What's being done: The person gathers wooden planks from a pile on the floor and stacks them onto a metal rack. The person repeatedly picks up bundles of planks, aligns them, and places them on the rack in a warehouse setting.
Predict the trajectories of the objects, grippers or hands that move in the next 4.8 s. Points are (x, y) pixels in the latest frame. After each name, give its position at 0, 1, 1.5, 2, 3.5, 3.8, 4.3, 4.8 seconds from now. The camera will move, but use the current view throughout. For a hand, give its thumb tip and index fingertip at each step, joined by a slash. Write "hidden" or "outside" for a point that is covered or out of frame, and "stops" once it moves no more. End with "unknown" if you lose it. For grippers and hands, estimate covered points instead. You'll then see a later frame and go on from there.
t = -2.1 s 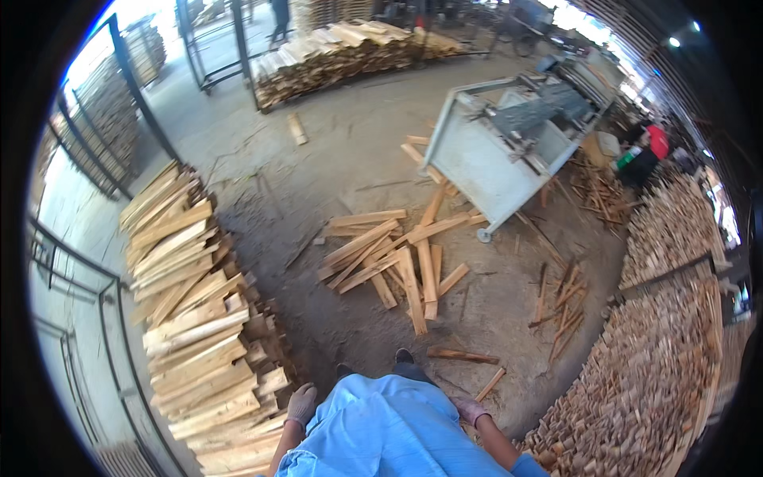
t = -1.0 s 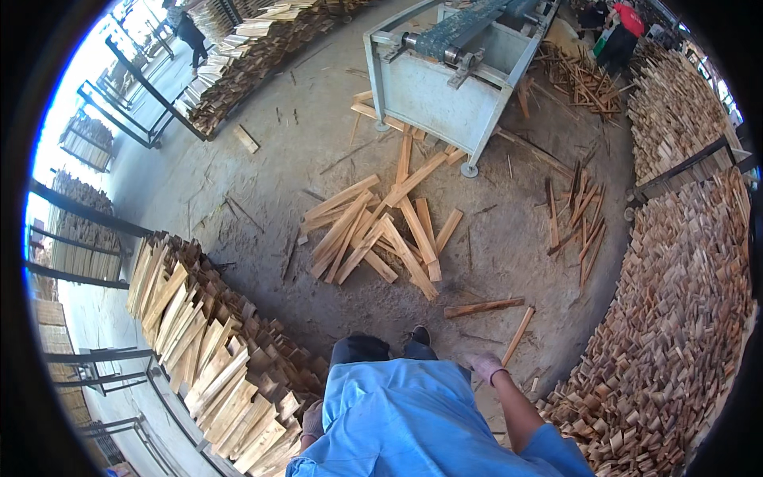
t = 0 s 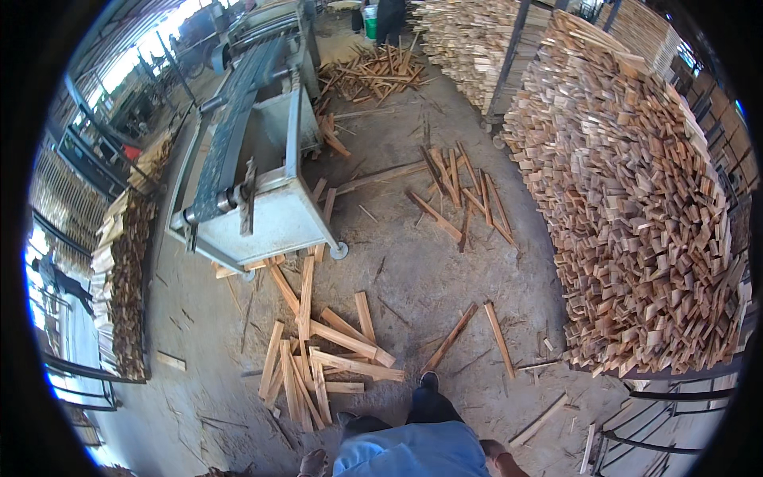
left hand: (328, 455)/(323, 448) (344, 252)/(345, 259) (351, 258)/(348, 257) (372, 181)/(370, 188) (375, 89)/(378, 97) (367, 89)/(370, 96) (339, 159)/(330, 164) (352, 134)/(352, 138)
right hand: (474, 445)/(472, 445) (477, 300)/(478, 309) (462, 193)/(466, 203) (456, 126)/(459, 128) (349, 68)/(348, 73) (334, 92)/(330, 96) (319, 126)/(312, 126) (326, 98)/(322, 98)

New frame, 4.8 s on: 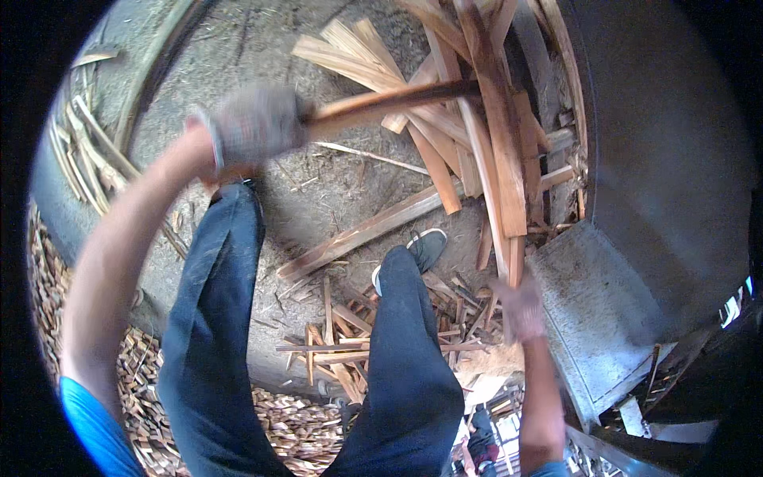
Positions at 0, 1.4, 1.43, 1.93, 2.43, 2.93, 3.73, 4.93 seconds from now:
bundle of wooden planks: (423, 113) (423, 113) (423, 113) (423, 113) (423, 113) (423, 113) (418, 114) (371, 162)
reddish plank with dark end: (364, 107) (431, 364) (427, 360) hidden hidden hidden hidden hidden
short reddish wood strip: (484, 244) (484, 244) (484, 244) (490, 211) hidden hidden hidden hidden
left hand: (298, 132)/(296, 122) (349, 351)/(344, 329) (346, 346)/(340, 324) (305, 357)/(303, 317) (359, 321)/(353, 295) (425, 152)/(403, 145) (393, 103)/(370, 93) (356, 193)/(341, 181)
right hand: (492, 281)/(505, 273) (452, 386)/(470, 369) (455, 367)/(470, 350) (484, 204)/(492, 210) (462, 329)/(468, 323) (517, 153)/(540, 144) (501, 75)/(497, 76) (432, 197)/(441, 190)

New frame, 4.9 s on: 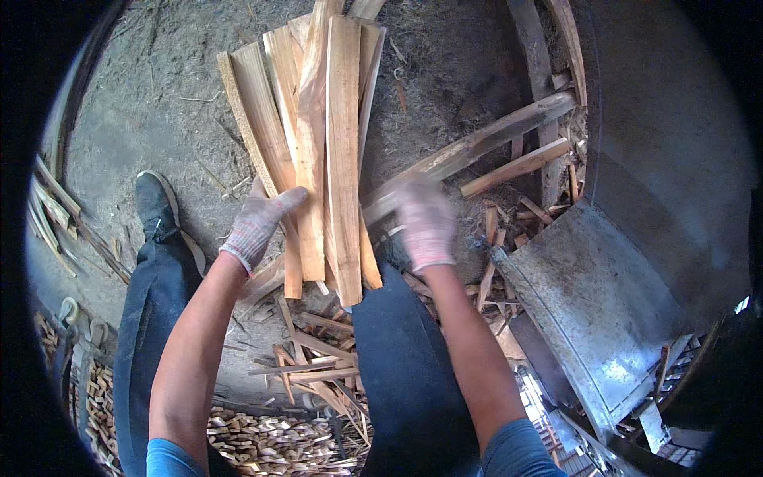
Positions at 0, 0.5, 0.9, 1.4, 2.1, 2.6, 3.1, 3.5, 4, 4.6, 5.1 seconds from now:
bundle of wooden planks: (316, 149) (306, 146) (315, 149) (281, 260) (250, 324) hidden hidden hidden hidden hidden hidden
short wooden stick: (515, 168) (480, 238) hidden hidden hidden hidden hidden hidden hidden hidden hidden
left hand: (300, 192)/(284, 178) (302, 188)/(285, 180) (290, 183)/(292, 185) (267, 265)/(274, 243) (251, 323)/(274, 296) unknown
right hand: (400, 187)/(412, 177) (460, 262)/(467, 255) (373, 202)/(383, 190) (330, 250)/(317, 250) (287, 315)/(286, 304) unknown

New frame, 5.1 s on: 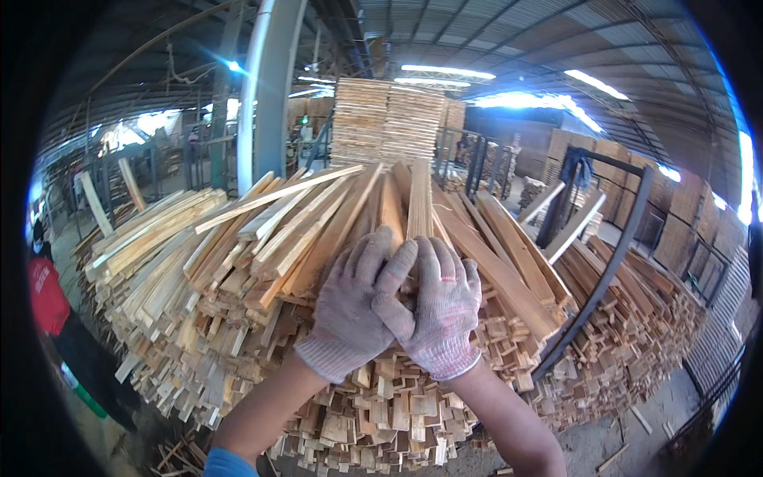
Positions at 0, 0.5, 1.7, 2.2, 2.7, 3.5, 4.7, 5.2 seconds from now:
bundle of wooden planks: (399, 221) (401, 234) (373, 231) (373, 222) (386, 245) hidden hidden hidden
left hand: (412, 305)/(411, 250) (216, 212)/(211, 212) (389, 290)/(357, 237) (387, 279)/(358, 240) (391, 280)/(362, 235) unknown
right hand: (374, 300)/(427, 243) (478, 332)/(528, 271) unknown

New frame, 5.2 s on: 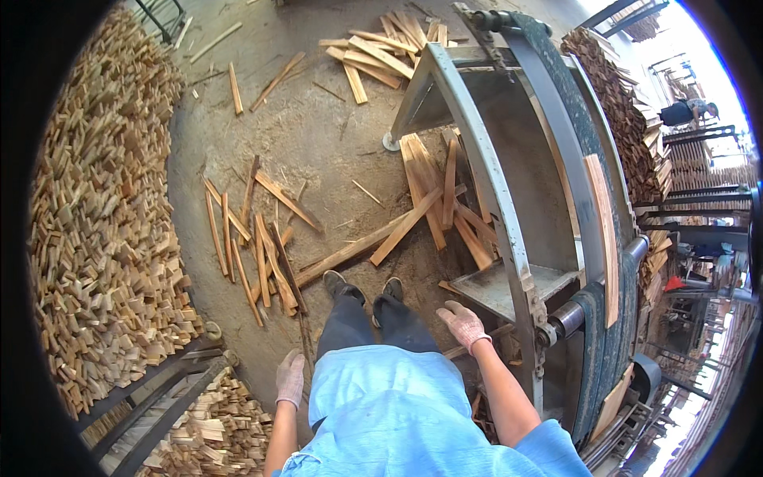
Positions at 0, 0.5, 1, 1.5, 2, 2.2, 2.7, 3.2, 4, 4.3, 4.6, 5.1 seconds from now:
bundle of pale wooden planks: (426, 185) (426, 185) (426, 185) (426, 185) (426, 185) (426, 185) (406, 203) (387, 208) (383, 211) (384, 209) (382, 212) (377, 216)
light wooden plank: (407, 225) (407, 225) (411, 220) (414, 220) (418, 221) (412, 200) hidden hidden hidden hidden hidden hidden
striped wooden plank: (472, 242) (472, 242) (467, 245) (441, 228) (449, 182) (454, 182) (422, 201) hidden hidden hidden hidden hidden
pinkish wooden plank: (477, 223) (477, 223) (477, 223) (477, 223) (477, 223) (477, 223) (477, 223) (477, 223) (474, 254) (423, 230) (399, 216) (400, 222)
plank with dark bark edge: hidden hidden hidden hidden hidden hidden hidden hidden (386, 207) (388, 207) (386, 209) (388, 226)
left hand: (299, 357)/(295, 351) (346, 323)/(337, 317) (392, 260)/(386, 247) (400, 268)/(390, 255) (401, 267)/(398, 265) (405, 244)/(401, 241) (401, 208)/(395, 211) (377, 229)/(363, 226) (378, 252)/(367, 242) (381, 255)/(370, 242) (376, 253)/(366, 239) (391, 260)/(385, 254)
right hand: (439, 313)/(448, 303) (458, 291)/(475, 269) (473, 272)/(485, 266) (443, 262)/(450, 266) (446, 196)/(462, 190) (447, 196)/(466, 193) (415, 227)/(427, 223) (383, 246)/(390, 229) (466, 242)/(472, 244) (418, 217)/(429, 219) (395, 225)/(409, 221) (396, 227)/(382, 240)

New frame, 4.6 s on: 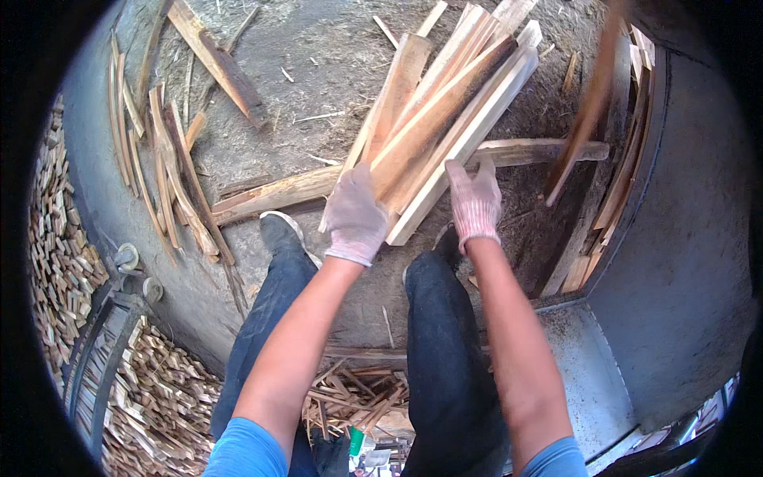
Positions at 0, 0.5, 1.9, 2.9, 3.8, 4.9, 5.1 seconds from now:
bundle of pale wooden planks: (429, 119) (414, 124) stops
plank with dark bark edge: (441, 110) (433, 179) (382, 395) hidden hidden hidden hidden
plank with dark knot: (590, 107) (590, 107) (590, 107) (547, 117) (482, 386) (481, 368) (482, 225)
left hand: (380, 204)/(369, 165) (404, 308)/(396, 256) (258, 372)/(258, 343) (309, 230)/(300, 206) (396, 305)/(396, 291) (283, 306)/(278, 288) (289, 243)/(285, 225)
right hand: (449, 162)/(480, 158) (454, 192)/(404, 196) (369, 439)/(388, 431) (540, 173)/(568, 167) (402, 346)/(404, 325) (428, 287)/(453, 266) (446, 192)/(471, 182)

